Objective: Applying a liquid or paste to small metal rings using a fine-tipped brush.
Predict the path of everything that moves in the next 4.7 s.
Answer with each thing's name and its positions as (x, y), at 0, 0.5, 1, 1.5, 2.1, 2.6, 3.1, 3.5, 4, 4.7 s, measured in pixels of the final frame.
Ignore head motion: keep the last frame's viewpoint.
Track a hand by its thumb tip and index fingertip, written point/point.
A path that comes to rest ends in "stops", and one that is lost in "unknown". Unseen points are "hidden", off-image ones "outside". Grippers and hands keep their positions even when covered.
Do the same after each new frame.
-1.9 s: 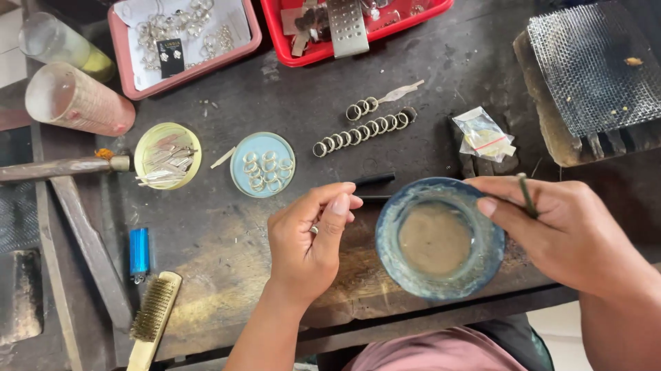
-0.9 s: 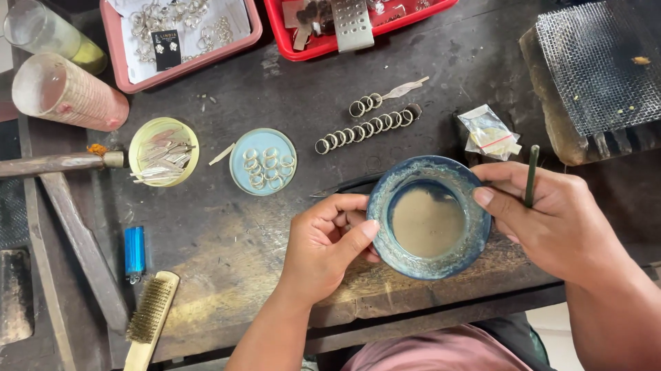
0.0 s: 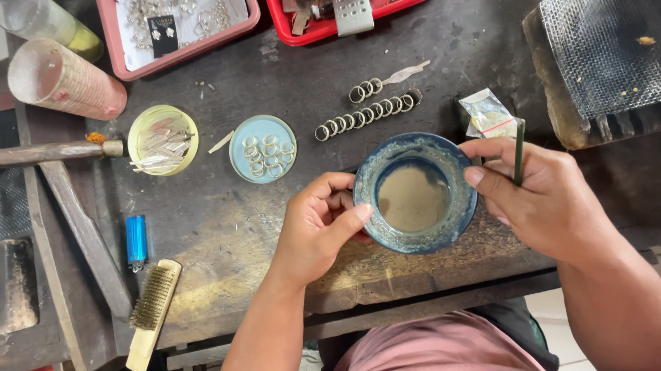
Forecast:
blue bowl of beige paste: (415, 194) (403, 204) (420, 200) (402, 194) (411, 215) (421, 205) (414, 215) (403, 213) (410, 208) (405, 211)
green fine-tipped brush: (518, 157) (485, 156) (515, 161) (491, 151) (484, 167) (504, 157) (488, 166) (475, 162) (486, 159) (480, 163)
left hand: (367, 210)/(366, 190) (353, 199)/(356, 191) (338, 183)/(348, 177) (355, 206)/(360, 183) (336, 182)/(344, 175) (338, 183)/(347, 179) (332, 179)/(341, 180) stops
right hand: (470, 174)/(458, 154) (449, 174)/(436, 157) (472, 178)/(455, 155) (456, 172)/(448, 160) (452, 184)/(437, 168) (466, 176)/(451, 157) (456, 183)/(440, 165) (446, 181)/(427, 163) (454, 177)/(436, 157) (448, 181)/(431, 162)

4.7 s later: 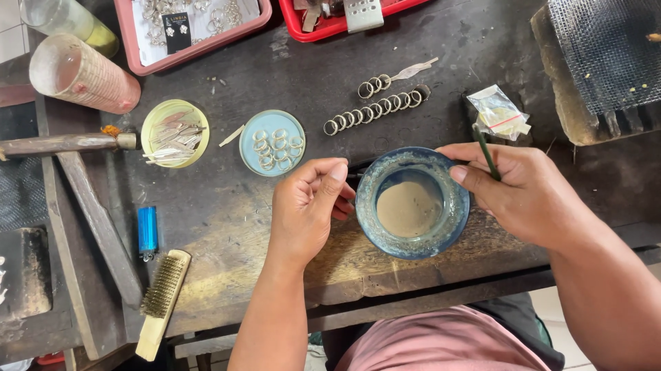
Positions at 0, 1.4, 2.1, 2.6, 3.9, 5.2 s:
blue bowl of beige paste: (412, 203) (427, 193) (406, 173) (337, 158) outside (7, 83)
green fine-tipped brush: (487, 156) (519, 154) (503, 143) (476, 72) (336, 219) (339, 212)
left hand: (342, 169)/(350, 171) (357, 180)/(363, 169) (356, 186)/(363, 177) (284, 179)/(295, 175) outside outside
right hand: (456, 173)/(439, 155) (474, 169)/(461, 150) (460, 156)/(451, 134) (435, 87)/(427, 78) (308, 219)/(296, 205) (309, 214)/(298, 203)

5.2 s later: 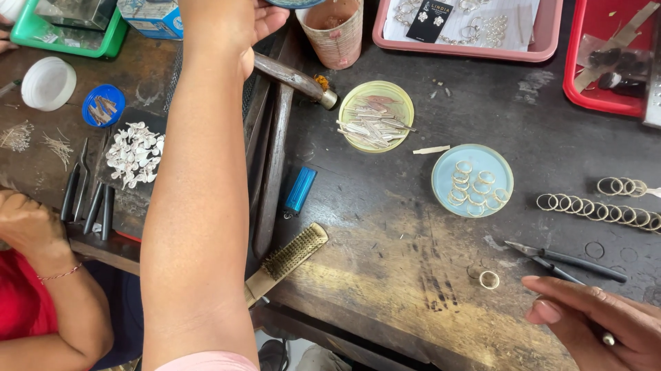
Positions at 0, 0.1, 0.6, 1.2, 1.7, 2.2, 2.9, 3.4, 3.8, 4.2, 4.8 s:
blue bowl of beige paste: (294, 2) (290, 3) (316, 39) (612, 333) (621, 324) (624, 326) (624, 326) (624, 326) (624, 326) (624, 326) (616, 324)
green fine-tipped brush: (602, 333) (604, 336) outside outside outside outside outside outside outside outside outside
small silver ring: (490, 279) (490, 279) (490, 279) (490, 279) (490, 279) (490, 279) (490, 279) (491, 283) (497, 284) (535, 313) (549, 312)
left hand: outside outside (267, 50)/(255, 53) (556, 326)/(558, 318) (574, 312)/(579, 295) (533, 333)/(527, 317) (496, 293)/(494, 275) (499, 285)/(493, 289) (504, 283)/(503, 292) (548, 315)/(549, 301) (566, 319)/(571, 308)
right hand: (540, 302)/(526, 281) (544, 305)/(527, 285) (627, 362)/(607, 335) outside outside outside outside outside outside outside outside

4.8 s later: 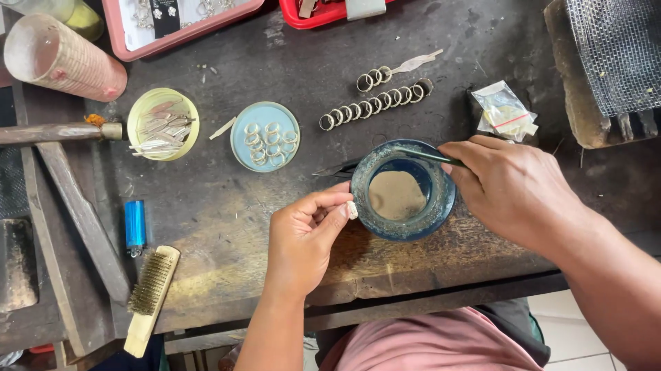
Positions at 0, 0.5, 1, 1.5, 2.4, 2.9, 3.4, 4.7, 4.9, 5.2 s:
green fine-tipped brush: (460, 163) (473, 168) (531, 140) (501, 135) (523, 169) (582, 209) (490, 123) (487, 94) (491, 88) (491, 89)
small silver ring: (351, 210) (353, 204) (357, 158) (353, 176) (362, 174) (361, 175) (360, 173) (359, 178) stops
left hand: (351, 210)/(352, 199) (349, 200)/(356, 191) (350, 153)/(354, 146) (350, 173)/(351, 164) (355, 177)/(359, 170) (352, 173)/(356, 165) (353, 174)/(352, 168) (357, 176)/(357, 168) stops
right hand: (453, 168)/(444, 147) (461, 171)/(454, 153) (503, 153)/(461, 150) (448, 180)/(439, 179) (485, 194)/(471, 188) (441, 210)/(438, 202) (442, 174)/(438, 169) (437, 132)/(438, 131) stops

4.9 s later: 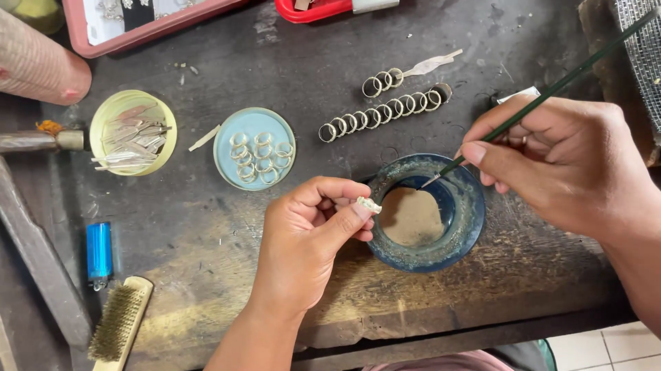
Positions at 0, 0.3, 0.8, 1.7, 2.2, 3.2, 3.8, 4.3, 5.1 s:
green fine-tipped brush: (542, 98) (540, 100) (532, 106) (562, 212) (549, 218) (544, 215) (527, 116) (540, 131) (524, 223)
right hand: (465, 153)/(467, 147) (464, 153)/(465, 150) (459, 154)/(458, 149) (495, 214)/(495, 199) (477, 217)/(475, 203) (487, 221)/(482, 204) (458, 158)/(455, 156) (471, 163)/(466, 155) (471, 223)/(466, 214)

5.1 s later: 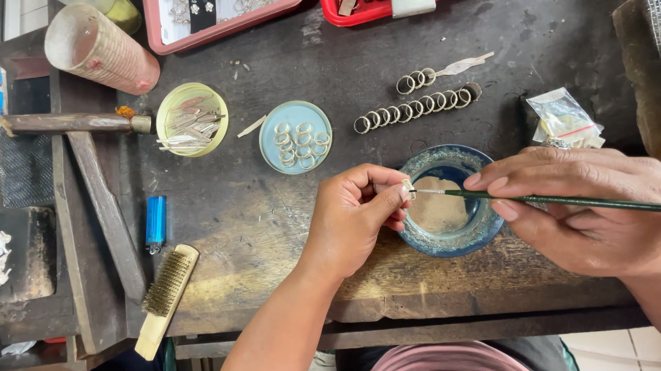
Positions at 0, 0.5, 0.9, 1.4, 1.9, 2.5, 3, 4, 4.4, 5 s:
green fine-tipped brush: (545, 199) (546, 202) (548, 198) (547, 201) (558, 179) (587, 149) (613, 201) (559, 117) (557, 122) (552, 199)
right hand: (495, 199)/(492, 190) (492, 199)/(490, 190) (500, 199)/(498, 186) (497, 202)/(492, 190) (512, 185)/(509, 172) (507, 200)/(503, 198) (567, 213)/(564, 190) (494, 147)/(488, 145) (498, 149)/(489, 146) (523, 205)/(518, 189)

